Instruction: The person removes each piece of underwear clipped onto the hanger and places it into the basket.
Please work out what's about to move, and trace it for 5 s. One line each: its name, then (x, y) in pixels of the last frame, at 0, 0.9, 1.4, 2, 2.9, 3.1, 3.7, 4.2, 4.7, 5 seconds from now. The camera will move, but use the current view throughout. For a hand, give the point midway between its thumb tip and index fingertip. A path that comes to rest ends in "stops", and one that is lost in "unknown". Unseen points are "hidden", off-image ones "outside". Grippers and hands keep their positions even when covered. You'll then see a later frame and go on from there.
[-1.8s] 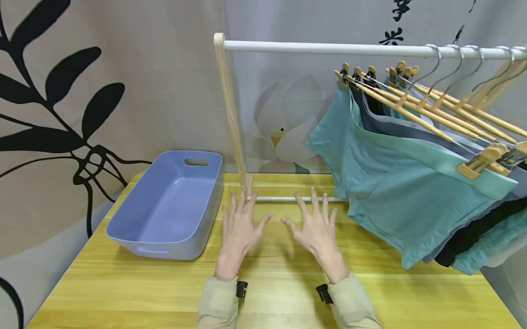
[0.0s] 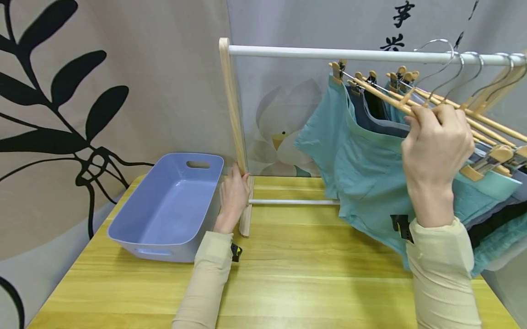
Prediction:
teal boxer briefs: (380, 181) (371, 191) (357, 203) (343, 213) (318, 233) (314, 235) (311, 235) stops
wooden clip hanger: (401, 106) (388, 121) (368, 134) (348, 149) (318, 171) (316, 173) (314, 177) stops
left hand: (238, 168) (239, 169) (235, 159) (238, 145) (245, 141) (244, 146) (239, 159) (237, 166) stops
right hand: (406, 107) (397, 121) (378, 135) (355, 149) (327, 169) (325, 171) (324, 175) stops

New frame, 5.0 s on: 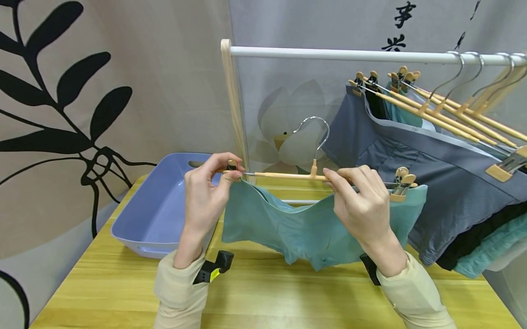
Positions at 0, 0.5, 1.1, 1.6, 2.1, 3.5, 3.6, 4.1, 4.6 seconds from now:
teal boxer briefs: (308, 233) (308, 234) (307, 235) (307, 235) (355, 261) (347, 262) (346, 262) (352, 254) (351, 250)
wooden clip hanger: (313, 176) (312, 177) (312, 178) (311, 178) (310, 178) (298, 185) (297, 186) (291, 189) (287, 189)
left hand: (237, 167) (237, 169) (235, 168) (234, 168) (236, 169) (280, 185) (278, 186) (273, 188) (268, 187)
right hand: (320, 172) (320, 173) (319, 173) (319, 173) (319, 173) (304, 184) (302, 185) (333, 176) (349, 185)

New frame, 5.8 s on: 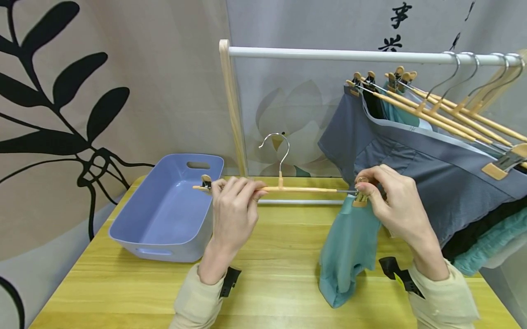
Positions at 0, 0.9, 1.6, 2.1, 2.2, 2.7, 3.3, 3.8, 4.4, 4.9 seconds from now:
teal boxer briefs: (348, 247) (343, 246) (340, 245) (340, 245) (339, 245) (325, 273) (325, 273) (325, 273) (325, 273) (337, 270)
wooden clip hanger: (281, 188) (277, 187) (276, 187) (276, 187) (276, 187) (277, 188) (285, 193) (292, 196) (299, 189) (303, 189)
left hand: (261, 187) (259, 186) (257, 186) (257, 186) (257, 187) (257, 187) (267, 192) (277, 194) (333, 275) (330, 266)
right hand: (351, 184) (348, 181) (346, 180) (346, 179) (347, 179) (345, 178) (311, 186) (303, 198) (310, 194) (313, 194)

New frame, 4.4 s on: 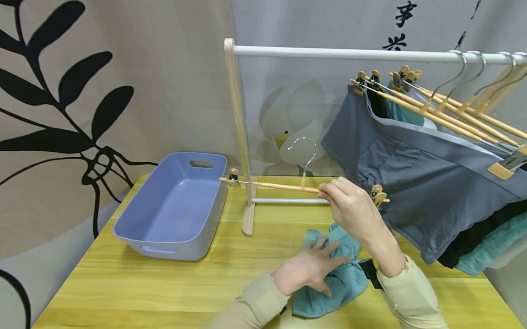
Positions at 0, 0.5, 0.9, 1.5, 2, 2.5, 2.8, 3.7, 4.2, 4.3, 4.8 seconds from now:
teal boxer briefs: (336, 279) (341, 269) (320, 271) (253, 212) (189, 197) (185, 222) stops
wooden clip hanger: (302, 188) (306, 188) (310, 188) (317, 185) (315, 186) (316, 186) (316, 186) (319, 184) stops
left hand: (336, 275) (333, 265) (317, 255) (243, 202) (173, 183) (179, 194) (189, 193) (221, 184) (234, 174) (236, 173) (242, 170)
right hand: (313, 193) (316, 193) (321, 193) (327, 191) (327, 191) (327, 192) (327, 192) (331, 192) stops

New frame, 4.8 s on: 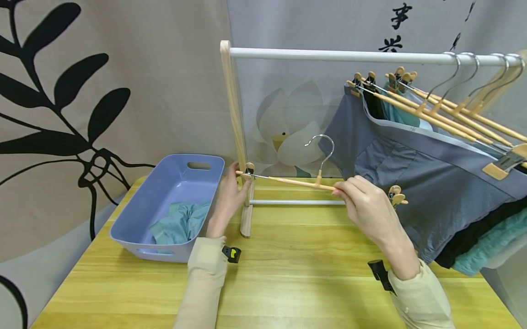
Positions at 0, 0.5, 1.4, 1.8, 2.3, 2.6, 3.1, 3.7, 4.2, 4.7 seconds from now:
wooden clip hanger: (317, 186) (318, 185) (322, 177) (327, 170) (334, 156) (335, 145) (330, 128) (309, 106) (290, 103) (279, 98)
right hand: (329, 192) (330, 191) (334, 185) (338, 176) (345, 164) (347, 152) (344, 134) (323, 112) (303, 109) (293, 105)

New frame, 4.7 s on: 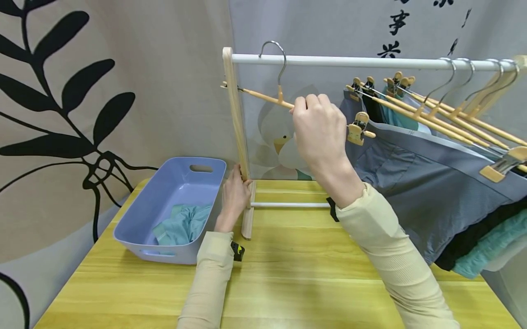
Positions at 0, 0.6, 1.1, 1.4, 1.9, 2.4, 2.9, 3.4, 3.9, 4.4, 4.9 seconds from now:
wooden clip hanger: (280, 101) (271, 103) (266, 111) stops
gray-blue boxer briefs: (413, 179) (413, 179) (413, 179) (413, 179) (413, 179) (413, 179) (413, 179) (413, 179) (388, 174) (391, 173) (389, 168)
right hand: (293, 108) (284, 109) (280, 118) (278, 114) (275, 118) (273, 146) (299, 154) (341, 136) (414, 109) (420, 111) (422, 100)

